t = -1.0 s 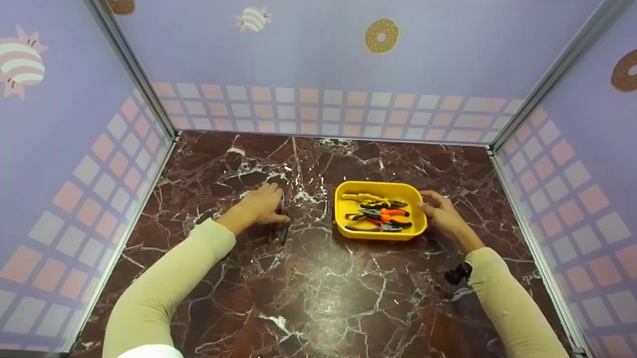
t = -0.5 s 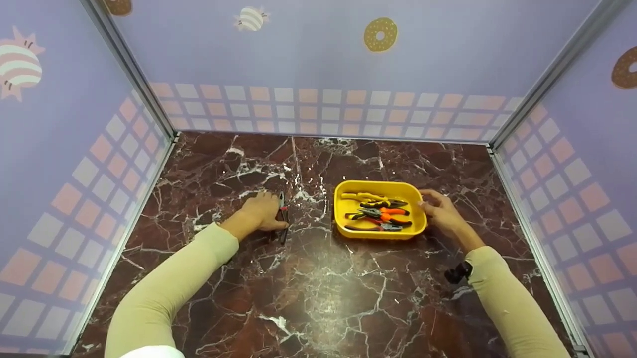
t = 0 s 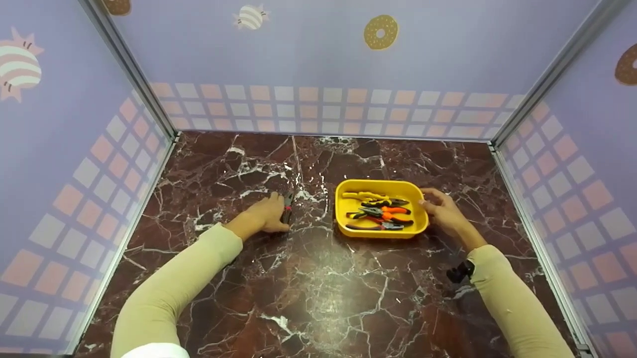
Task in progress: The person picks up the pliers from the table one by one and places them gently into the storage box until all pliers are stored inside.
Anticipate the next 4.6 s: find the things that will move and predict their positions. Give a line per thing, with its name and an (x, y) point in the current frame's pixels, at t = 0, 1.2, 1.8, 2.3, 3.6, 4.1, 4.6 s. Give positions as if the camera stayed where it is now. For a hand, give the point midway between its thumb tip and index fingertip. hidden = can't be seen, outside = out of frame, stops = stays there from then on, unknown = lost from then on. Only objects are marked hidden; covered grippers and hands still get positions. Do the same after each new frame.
red and black handled pliers: (286, 212) (287, 207) (289, 202) (297, 196) (335, 184) (351, 185) (366, 189)
left hand: (283, 209) (277, 208) (281, 202) (288, 196) (326, 185) (341, 184) (354, 190)

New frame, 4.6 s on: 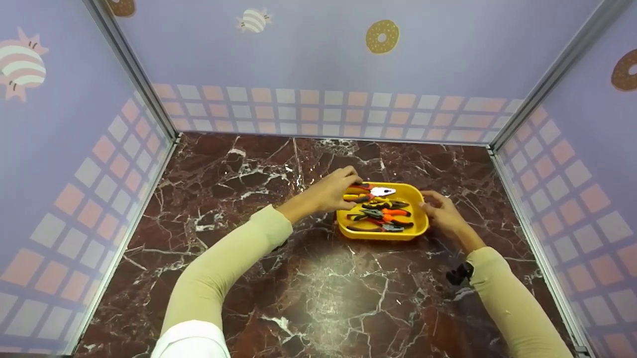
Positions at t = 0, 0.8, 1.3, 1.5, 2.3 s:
red and black handled pliers: (367, 191) (378, 208) (378, 215) (377, 217) (377, 222)
left hand: (355, 191) (365, 205) (365, 212) stops

